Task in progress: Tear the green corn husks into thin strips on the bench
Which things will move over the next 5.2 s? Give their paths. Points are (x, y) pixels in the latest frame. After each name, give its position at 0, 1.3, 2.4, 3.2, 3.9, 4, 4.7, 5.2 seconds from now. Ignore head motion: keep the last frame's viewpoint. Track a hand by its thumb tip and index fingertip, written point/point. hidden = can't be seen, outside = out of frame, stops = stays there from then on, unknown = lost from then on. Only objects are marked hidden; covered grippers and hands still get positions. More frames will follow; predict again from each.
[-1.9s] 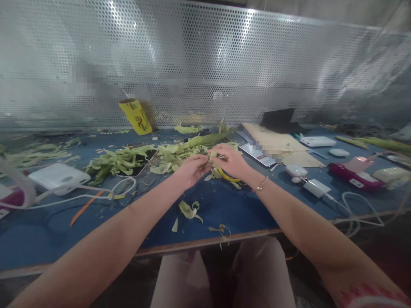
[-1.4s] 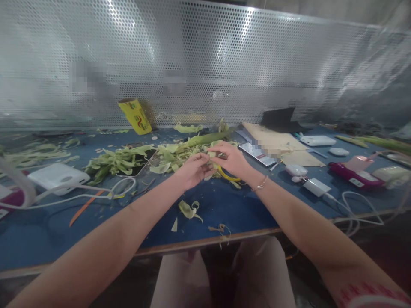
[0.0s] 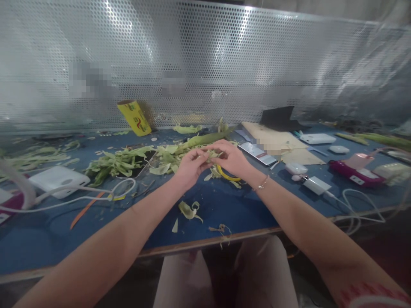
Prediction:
pale green corn husk: (211, 155) (206, 149) stops
right hand: (211, 158)/(204, 150) (211, 153)/(212, 151) (212, 150)/(212, 150) (210, 155)/(209, 154) (209, 154)/(209, 157) (209, 153)/(208, 157) (211, 151)/(214, 156) (212, 152)/(210, 150)

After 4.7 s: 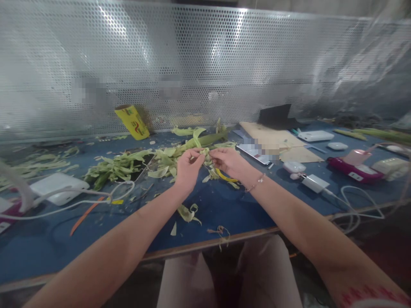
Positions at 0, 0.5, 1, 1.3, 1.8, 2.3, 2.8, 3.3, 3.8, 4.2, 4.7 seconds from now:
right hand: (208, 152)/(212, 157) (210, 154)/(207, 151) (203, 159)/(205, 154) (205, 157)/(207, 152) (204, 156)/(204, 153) (205, 153)/(209, 156) (207, 151)/(212, 154) (207, 155)/(209, 157) (208, 153)/(211, 156) (210, 150)/(213, 153) (209, 149)/(215, 161)

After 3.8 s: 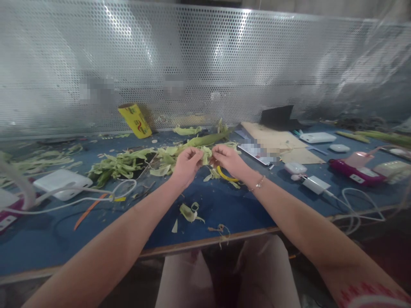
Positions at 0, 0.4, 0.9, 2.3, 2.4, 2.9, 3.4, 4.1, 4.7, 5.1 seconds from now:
pale green corn husk: (206, 154) (207, 154) (209, 156) (211, 159) (212, 160) (215, 160) (213, 158) stops
left hand: (205, 152)/(199, 156) (205, 151)/(199, 155) (206, 154)/(202, 157) (209, 156)/(205, 160) (209, 156)/(205, 160) (211, 158)/(210, 162) (209, 154)/(206, 158) (204, 154)/(203, 157) (202, 153)/(202, 160) (204, 154)/(205, 158)
right hand: (209, 153)/(212, 156) (212, 150)/(215, 153) (211, 149)/(216, 161) (211, 148)/(219, 158) (213, 146)/(220, 156) (218, 142)/(224, 154) (220, 140)/(226, 154) (219, 142)/(218, 155) (210, 153)/(210, 158) (217, 145)/(217, 153)

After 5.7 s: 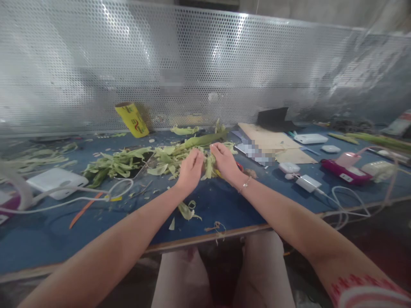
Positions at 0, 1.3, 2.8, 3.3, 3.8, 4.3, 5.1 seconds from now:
pale green corn husk: (209, 163) (199, 157) (207, 160) (203, 155) (204, 157) (199, 158) (200, 156)
left hand: (200, 153)/(202, 161) (193, 150)/(192, 156) (203, 149)/(199, 161) (199, 148)/(194, 157) (204, 149)/(200, 157) (197, 149)/(195, 158) (197, 146)/(194, 154)
right hand: (210, 145)/(212, 154) (199, 163)/(207, 171) (209, 150)/(213, 159) (209, 153)/(216, 162) (207, 154)/(212, 160) (201, 165)/(207, 169) (207, 160)/(216, 164)

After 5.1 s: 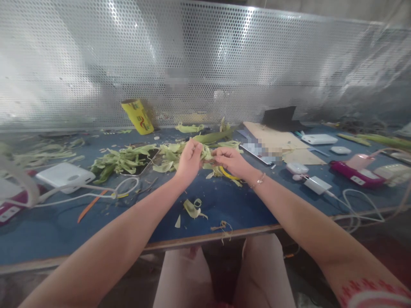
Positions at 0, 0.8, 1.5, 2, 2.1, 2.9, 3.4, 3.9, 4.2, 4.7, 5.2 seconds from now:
pale green corn husk: (206, 154) (214, 154) (212, 152) (214, 153) (214, 153) (211, 158) (209, 158) (211, 157) (213, 158) (216, 160) (216, 160)
left hand: (204, 143)/(200, 152) (212, 149)/(206, 156) (219, 162)/(208, 155) (221, 163)/(209, 156) (221, 162)/(209, 156) (206, 149)/(203, 159) (201, 148)/(201, 159) (205, 146)/(204, 154) (206, 147)/(205, 153) (210, 149)/(208, 156) (209, 148)/(208, 156)
right hand: (213, 157)/(222, 162) (217, 147)/(221, 156) (219, 143)/(225, 154) (223, 141)/(225, 150) (224, 140)/(226, 150) (216, 148)/(219, 157) (214, 150)/(214, 157) (218, 144)/(218, 154) (220, 141)/(221, 151) stops

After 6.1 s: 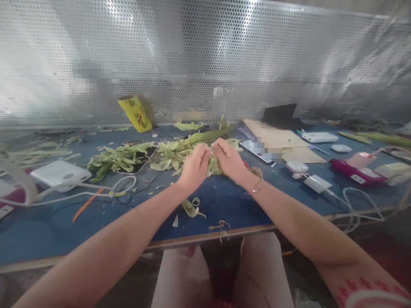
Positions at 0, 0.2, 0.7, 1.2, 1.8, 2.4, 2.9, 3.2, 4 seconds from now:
pale green corn husk: (213, 160) (214, 160) (215, 160) (217, 157) (212, 158) (204, 152) (204, 150) (204, 148) (204, 154)
left hand: (207, 154)/(208, 157) (207, 152)/(208, 156) (208, 153)/(210, 157) (204, 149)/(208, 153) (215, 158)/(212, 156) (203, 148)/(203, 153) (213, 157)/(210, 156) (212, 152)/(210, 154) (190, 138)/(204, 158)
right hand: (212, 143)/(217, 153) (215, 140)/(219, 152) (218, 137)/(221, 149) (223, 133)/(226, 146) (213, 142)/(216, 149) (214, 147)/(214, 148) (216, 146)/(216, 146) (216, 146)/(217, 147) (212, 164)/(207, 142)

